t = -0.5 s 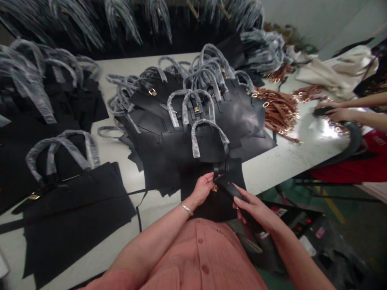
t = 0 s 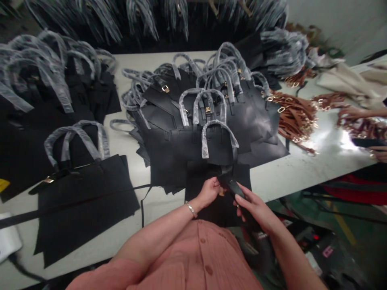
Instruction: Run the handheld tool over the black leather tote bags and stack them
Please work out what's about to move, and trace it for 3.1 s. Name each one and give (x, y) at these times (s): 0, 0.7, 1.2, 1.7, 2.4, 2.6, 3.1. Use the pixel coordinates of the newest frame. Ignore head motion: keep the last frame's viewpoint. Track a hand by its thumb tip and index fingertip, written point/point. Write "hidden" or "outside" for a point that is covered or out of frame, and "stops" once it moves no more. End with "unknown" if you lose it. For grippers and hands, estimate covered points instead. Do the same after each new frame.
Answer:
black handheld trimmer with hose: (237, 193) (239, 191) (237, 190) (244, 183) (232, 183) (226, 180) (211, 179)
left hand: (227, 189)/(229, 182) (223, 180)/(222, 172) (222, 181)/(218, 172) (225, 182)/(220, 174) (204, 185)/(209, 180) stops
right hand: (236, 194)/(235, 182) (239, 195)/(236, 182) (239, 194)/(235, 182) (243, 184)/(242, 175) (227, 181)/(229, 173) (223, 180)/(225, 171) (209, 180)/(210, 169)

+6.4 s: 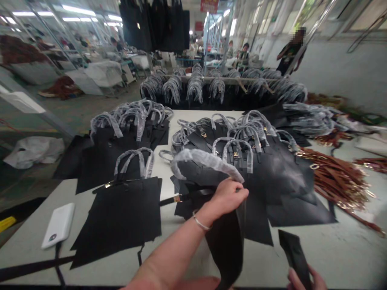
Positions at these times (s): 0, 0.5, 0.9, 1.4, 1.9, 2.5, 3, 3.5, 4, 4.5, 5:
black handheld trimmer with hose: hidden (259, 240) (247, 222) (242, 215) (241, 208) (232, 218) (228, 212) (232, 210) (209, 209) (212, 215) (221, 218)
black leather tote panel with wrapped handle: (227, 234) (223, 227) stops
left hand: (246, 190)/(242, 199) (225, 226)/(229, 217) (227, 227)/(230, 217) (226, 227)/(230, 218) (224, 229)/(230, 223) (218, 220)/(215, 193) (213, 216)/(207, 190) (211, 214)/(206, 194) (205, 217)/(199, 206) (209, 193)/(210, 188) (208, 197)/(208, 203)

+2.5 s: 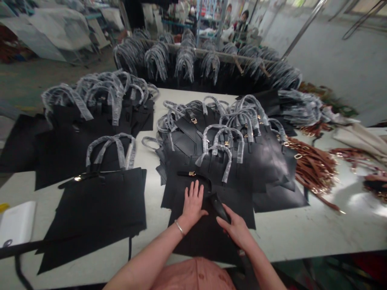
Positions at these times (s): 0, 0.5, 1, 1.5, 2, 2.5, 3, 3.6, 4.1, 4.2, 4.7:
black handheld trimmer with hose: (221, 210) (217, 203) (221, 203) (198, 202) (201, 208) (209, 213) (213, 211) (187, 198) (208, 213) (234, 214) (246, 207)
left hand: (206, 210)/(204, 185) (202, 206)/(196, 182) (200, 205)/(195, 186) (193, 208)/(188, 198) (198, 185)/(199, 180) (197, 190)/(197, 196) (201, 203)/(203, 209) (200, 222)/(204, 219) (203, 212)/(203, 201) (204, 206)/(201, 193) (203, 203)/(205, 191)
right hand: (218, 217)/(221, 204) (214, 208)/(215, 198) (217, 209)/(220, 197) (197, 209)/(198, 196) (197, 214)/(198, 198) (211, 231)/(212, 209) (212, 223)/(214, 204) (182, 203)/(183, 191) (206, 224)/(209, 201) (230, 221)/(233, 205) (241, 196)/(239, 195)

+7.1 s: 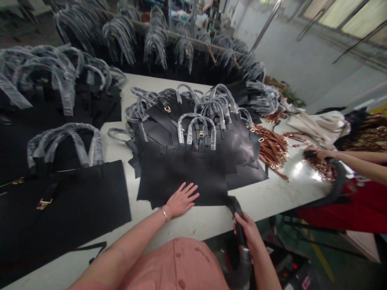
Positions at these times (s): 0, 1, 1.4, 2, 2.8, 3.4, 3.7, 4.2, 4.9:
black handheld trimmer with hose: (237, 213) (233, 188) (230, 185) (219, 190) (205, 190) (186, 182) (177, 183) (174, 180) (190, 178)
black leather tote panel with wrapped handle: (183, 175) (195, 198) stops
left hand: (194, 203)/(199, 194) (194, 205)/(202, 194) (194, 204)/(201, 193) (195, 204)/(201, 193) (194, 202)/(198, 195) (192, 204)/(194, 203) (191, 205)/(193, 203) (191, 203)/(196, 199) (188, 199)/(194, 195)
right hand: (235, 213)/(235, 214) (229, 180)/(230, 182) (227, 181)/(227, 179) (214, 186)/(214, 183) (201, 190)/(201, 184) (182, 187)/(183, 177) (173, 186)/(173, 177) (171, 183)/(171, 176) (186, 184)/(189, 174)

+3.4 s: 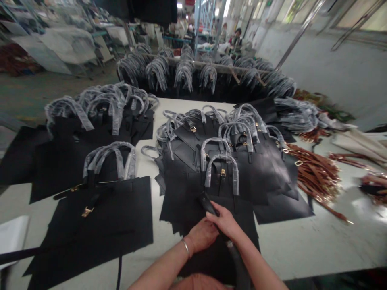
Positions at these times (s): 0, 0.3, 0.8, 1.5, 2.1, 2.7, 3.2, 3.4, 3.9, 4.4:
black handheld trimmer with hose: (211, 209) (201, 210) (198, 205) (216, 206) (238, 244) (259, 237) (286, 256) (285, 253) (237, 232) (231, 223)
black leather tote panel with wrapped handle: (219, 230) (219, 230) (219, 230) (219, 230) (219, 234) (210, 238) (218, 245) (211, 238) (211, 233) (211, 233)
left hand: (216, 237)/(218, 234) (215, 237)/(217, 234) (215, 235)/(221, 230) (211, 229)/(219, 225) (204, 205)/(200, 201) (208, 203)/(217, 192) (239, 189)/(234, 193) (229, 214)/(231, 209) (214, 231)/(218, 221) (215, 231)/(218, 220)
right hand: (207, 215)/(207, 203) (198, 213)/(197, 201) (196, 209)/(195, 200) (213, 214)/(215, 200) (238, 256)/(240, 239) (259, 247)/(261, 231) (284, 264)/(287, 252) (283, 264)/(286, 249) (236, 233)/(235, 222) (229, 224)/(229, 214)

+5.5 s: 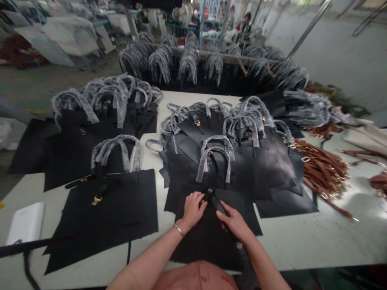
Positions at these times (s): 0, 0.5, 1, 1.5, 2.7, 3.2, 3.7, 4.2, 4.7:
black handheld trimmer with hose: (218, 205) (221, 215) (223, 221) (227, 224) (231, 230) (232, 225) (235, 240) (228, 241) (228, 242)
left hand: (205, 201)/(205, 196) (207, 201)/(206, 203) (211, 211)/(212, 211) (203, 207)/(204, 211) (213, 221)/(207, 217) (211, 218)/(215, 223) (220, 232)/(214, 225) (217, 235)/(211, 216) (217, 236)/(211, 219)
right hand: (218, 211)/(220, 201) (220, 221)/(221, 208) (226, 233)/(225, 215) (229, 237)/(230, 219) (236, 243)/(235, 226) (234, 239)/(234, 220) (240, 258)/(238, 235) (234, 257)/(233, 236) (232, 252)/(230, 234)

